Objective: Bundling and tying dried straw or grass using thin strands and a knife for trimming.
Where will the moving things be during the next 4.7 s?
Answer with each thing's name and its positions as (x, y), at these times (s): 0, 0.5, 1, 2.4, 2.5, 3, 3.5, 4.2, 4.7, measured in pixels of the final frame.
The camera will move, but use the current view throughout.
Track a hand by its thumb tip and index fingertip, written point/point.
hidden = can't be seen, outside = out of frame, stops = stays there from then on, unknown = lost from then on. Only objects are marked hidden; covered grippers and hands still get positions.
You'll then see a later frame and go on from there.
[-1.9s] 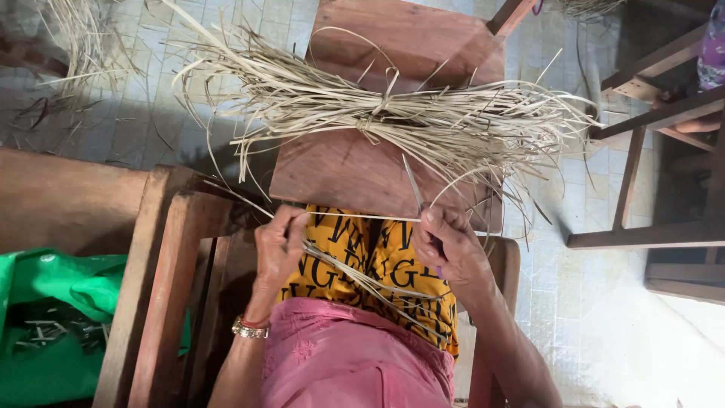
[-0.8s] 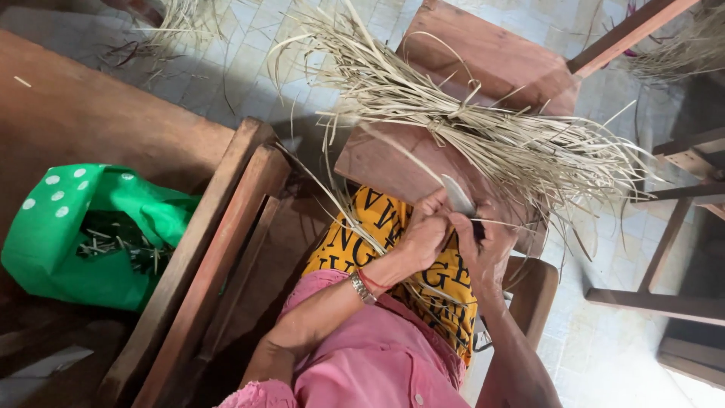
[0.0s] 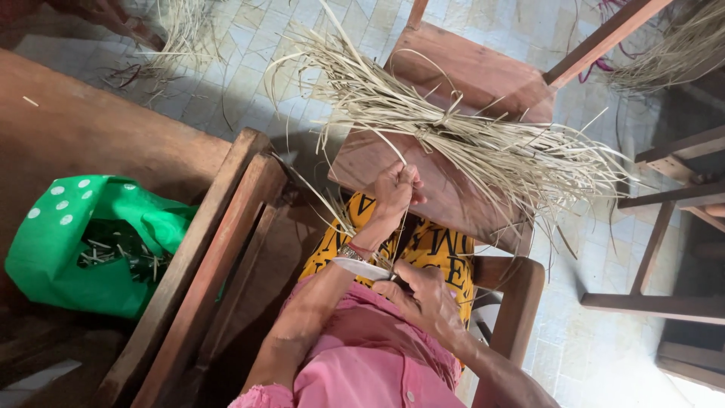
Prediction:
purple-handled knife: (374, 272) (381, 325) (438, 204) (423, 214) (426, 216) (428, 235) (422, 220) (455, 218) (438, 215)
single straw strand: (403, 221) (396, 222) (457, 212) (439, 197) (441, 198) (435, 204) (410, 147) (419, 209) (426, 208)
left hand: (415, 169)/(419, 180) (398, 168)/(405, 182) (428, 226)/(422, 240) (452, 158)/(452, 168) (452, 158)/(455, 168) (438, 139)/(444, 147) (397, 116)/(397, 117) (424, 215)/(434, 215) (428, 209)/(434, 225)
right hand: (375, 288)/(399, 292) (379, 340)/(395, 337) (428, 221)/(451, 242) (420, 225)/(438, 247) (424, 223)/(442, 248) (424, 242)/(440, 262) (427, 231)/(432, 255) (458, 213)/(453, 240) (437, 220)/(438, 253)

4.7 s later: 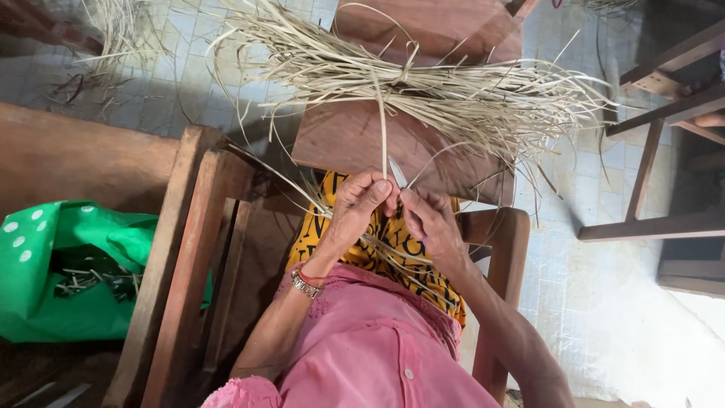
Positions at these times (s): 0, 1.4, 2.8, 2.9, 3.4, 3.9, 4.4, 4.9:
purple-handled knife: (402, 184) (442, 193) (410, 196) (408, 196) (402, 198) stops
single straw strand: (387, 179) (373, 171) (375, 171) (375, 171) (371, 166) (367, 165) (364, 160) (369, 159)
left hand: (389, 180)/(398, 196) (392, 197)/(401, 204) (400, 202)/(404, 200) (399, 205)/(403, 204) (394, 206)/(398, 209) stops
right hand: (403, 190)/(409, 224) (447, 181)/(439, 175) (410, 212)/(408, 191) (408, 213)/(407, 193) (406, 212)/(405, 194) (405, 212)/(400, 195) (401, 212)/(394, 195) (406, 216)/(401, 196)

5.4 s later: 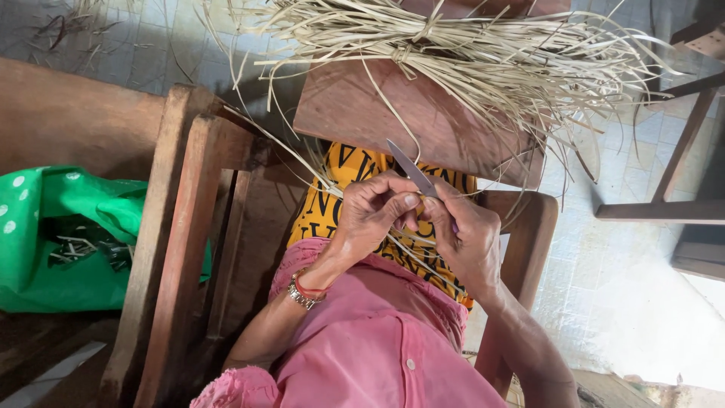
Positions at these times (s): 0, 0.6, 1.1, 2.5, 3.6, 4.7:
purple-handled knife: (423, 184) (406, 183) (399, 185) (428, 206) (437, 189) (452, 186)
single straw strand: (415, 144) (412, 150) (405, 149) (405, 155) (410, 165) (424, 203)
left hand: (417, 196)/(421, 191) (409, 193)/(413, 192) (399, 189)/(401, 195) (409, 219)/(412, 210) (417, 207)/(406, 208) (417, 199)/(420, 208)
right hand: (428, 199)/(424, 176) (423, 201)/(413, 180) (423, 204)/(410, 185) (421, 215)/(424, 218) (423, 211)/(419, 211) (436, 209)/(430, 206)

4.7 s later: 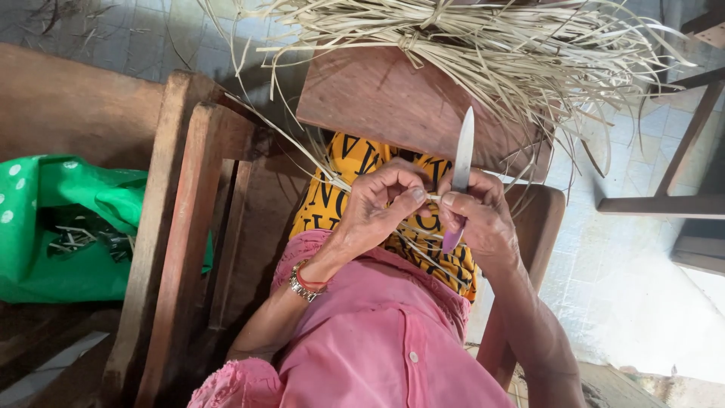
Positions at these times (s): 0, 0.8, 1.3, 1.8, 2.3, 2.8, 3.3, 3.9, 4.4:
purple-handled knife: (460, 179) (461, 176) (474, 173) (535, 152) (524, 153) (498, 159) (486, 169) (546, 153) (556, 150)
single straw strand: (432, 197) (436, 190) (443, 191) (445, 207) (461, 202) (448, 181) (442, 183) (430, 195) (426, 181)
split-off straw sliver: hidden hidden hidden hidden hidden hidden hidden (377, 206) (291, 187)
left hand: (425, 192)/(427, 202) (431, 193)/(431, 197) (443, 197)/(442, 208) (433, 218)/(431, 224) (459, 216)/(454, 219) (451, 194)/(443, 190) (441, 199)/(437, 200) (395, 223)/(392, 224) (334, 217)/(329, 225)
right hand: (444, 203)/(437, 199) (445, 192)/(441, 191) (448, 187)/(447, 191) (512, 155)/(508, 159) (501, 156)/(498, 156) (482, 164)/(469, 160) (460, 172)/(455, 174) (518, 146)/(510, 155) (541, 147)/(531, 151)

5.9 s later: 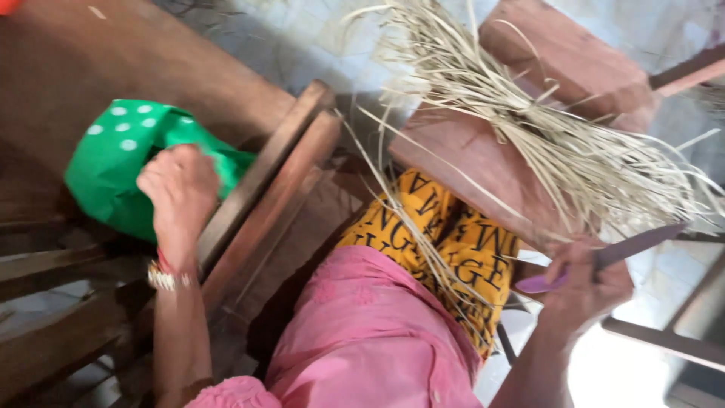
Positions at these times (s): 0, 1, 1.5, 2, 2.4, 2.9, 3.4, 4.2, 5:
purple-handled knife: (600, 258) (469, 245) (456, 240) (488, 247) (524, 254) (535, 249) (524, 244) (438, 250) (499, 179)
single straw strand: (498, 204) (499, 246) (494, 240) (501, 242) (516, 252) (526, 242) (522, 230) (478, 209) (455, 142)
left hand: (198, 157)/(179, 166) (452, 271)/(454, 277) (456, 259)/(453, 269) (428, 244)/(433, 254) (396, 219)/(399, 227) (509, 273)/(516, 254) (530, 231)/(525, 233) (490, 167)/(487, 170) (458, 146)/(456, 145)
right hand: (584, 240)/(556, 269) (470, 254)/(467, 258) (475, 245)/(455, 260) (496, 242)/(494, 277) (543, 245)/(528, 276) (560, 245)/(525, 265) (521, 242)/(518, 244) (445, 256)/(443, 254) (492, 175)/(502, 173)

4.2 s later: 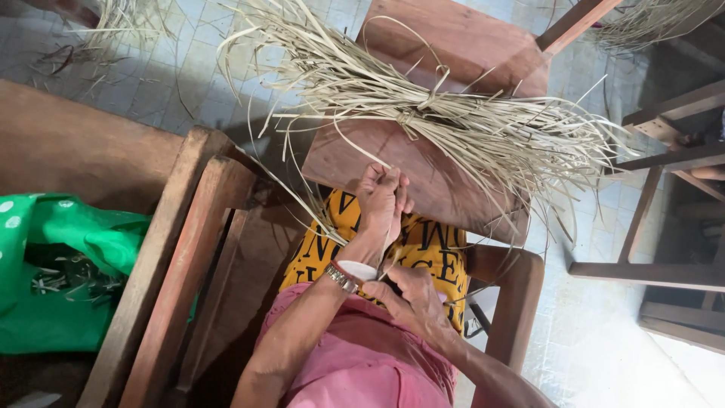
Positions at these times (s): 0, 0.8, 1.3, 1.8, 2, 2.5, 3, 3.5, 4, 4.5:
purple-handled knife: (365, 273) (416, 176) (437, 176) (419, 166) stops
single straw strand: (392, 221) (341, 164) (345, 188) (350, 227) (345, 234) (327, 238) (324, 234) (314, 264) (309, 264) (307, 249)
left hand: (398, 171)/(393, 176) (345, 167)/(343, 168) (324, 208)/(330, 210) (336, 225)/(344, 231) (340, 229)/(345, 227) (254, 225)/(257, 225) (309, 250)/(304, 237) (339, 239)/(341, 246) (319, 210)/(318, 219) (293, 204)/(285, 195)
right hand: (364, 285)/(366, 279) (404, 177)/(412, 172) (395, 161)/(402, 153) (352, 220)/(350, 222) (351, 230)/(354, 239) (356, 241)/(362, 248) (344, 231)/(342, 233) (325, 269)/(325, 269) (329, 308)/(328, 303) (346, 267)/(345, 274)

